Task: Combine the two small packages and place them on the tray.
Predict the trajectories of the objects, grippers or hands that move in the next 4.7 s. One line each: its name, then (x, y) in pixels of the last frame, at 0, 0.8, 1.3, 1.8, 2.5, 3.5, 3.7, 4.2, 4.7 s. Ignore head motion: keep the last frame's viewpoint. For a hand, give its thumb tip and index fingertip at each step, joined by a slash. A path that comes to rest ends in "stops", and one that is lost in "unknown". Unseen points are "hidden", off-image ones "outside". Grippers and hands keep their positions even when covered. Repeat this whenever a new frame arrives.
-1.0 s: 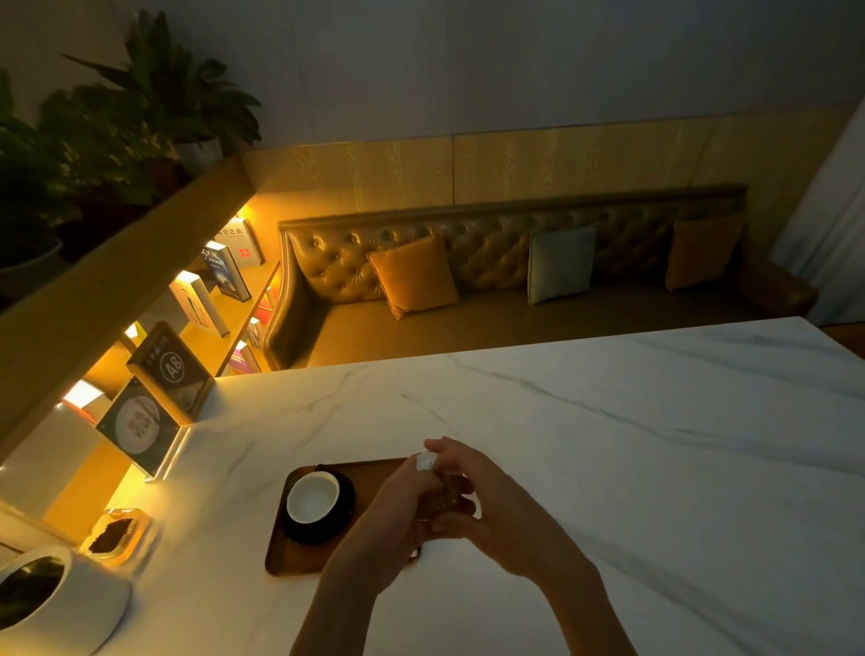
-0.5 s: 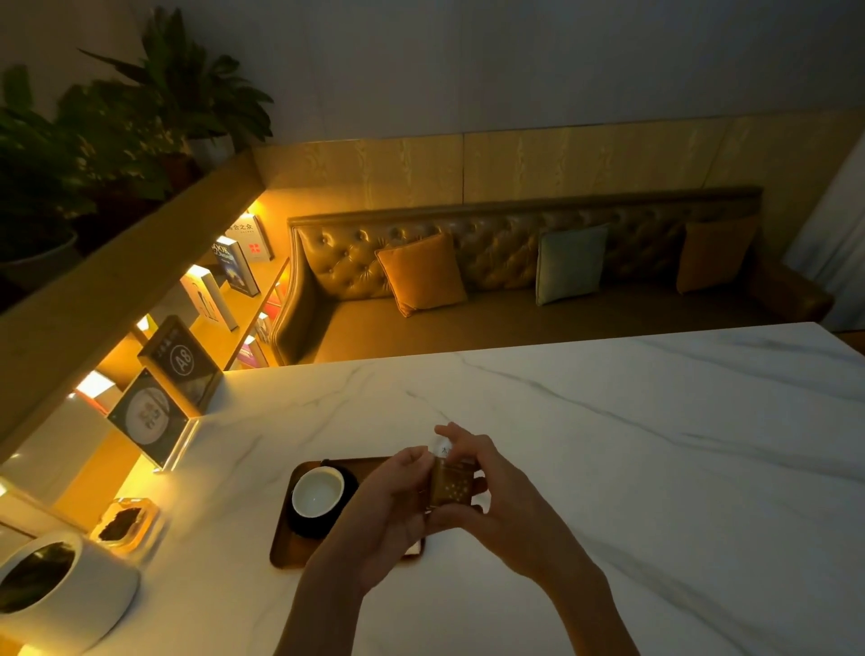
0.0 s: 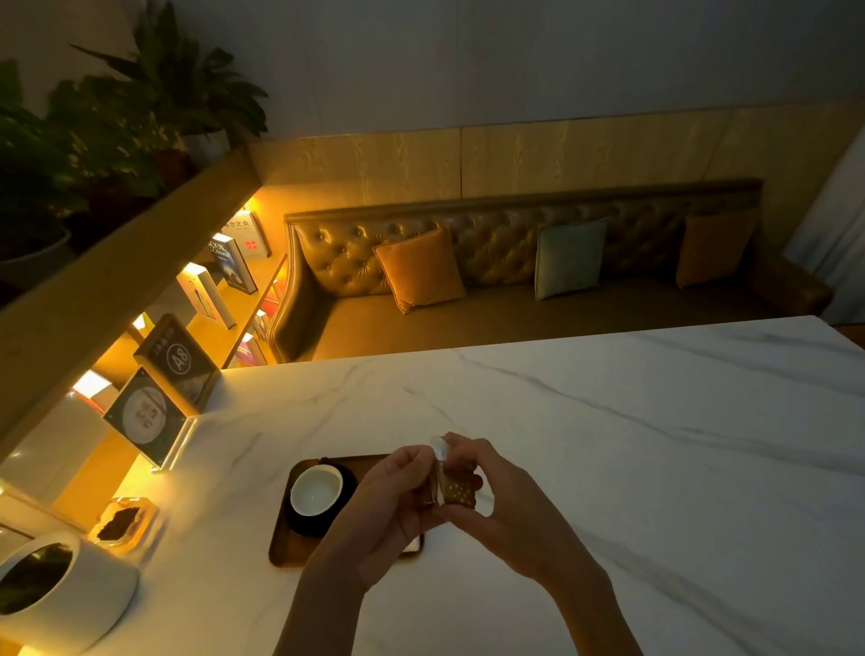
small brown and white packets: (451, 479) (441, 456) (443, 476) (426, 474) (353, 520) (393, 483) stops
left hand: (433, 452)/(452, 454) (422, 455)/(422, 453) (423, 459)/(427, 459) (400, 470)/(402, 466) (327, 522)/(329, 517) (381, 493)/(388, 489) (379, 498)/(387, 492) (378, 496)/(384, 485) (380, 491)/(386, 481)
right hand: (434, 504)/(438, 446) (457, 462)/(460, 447) (463, 475)/(463, 459) (447, 471)/(441, 454) (372, 511)/(367, 504) (412, 486)/(412, 479) (412, 492)/(416, 478) (397, 498)/(411, 473) (393, 499)/(408, 471)

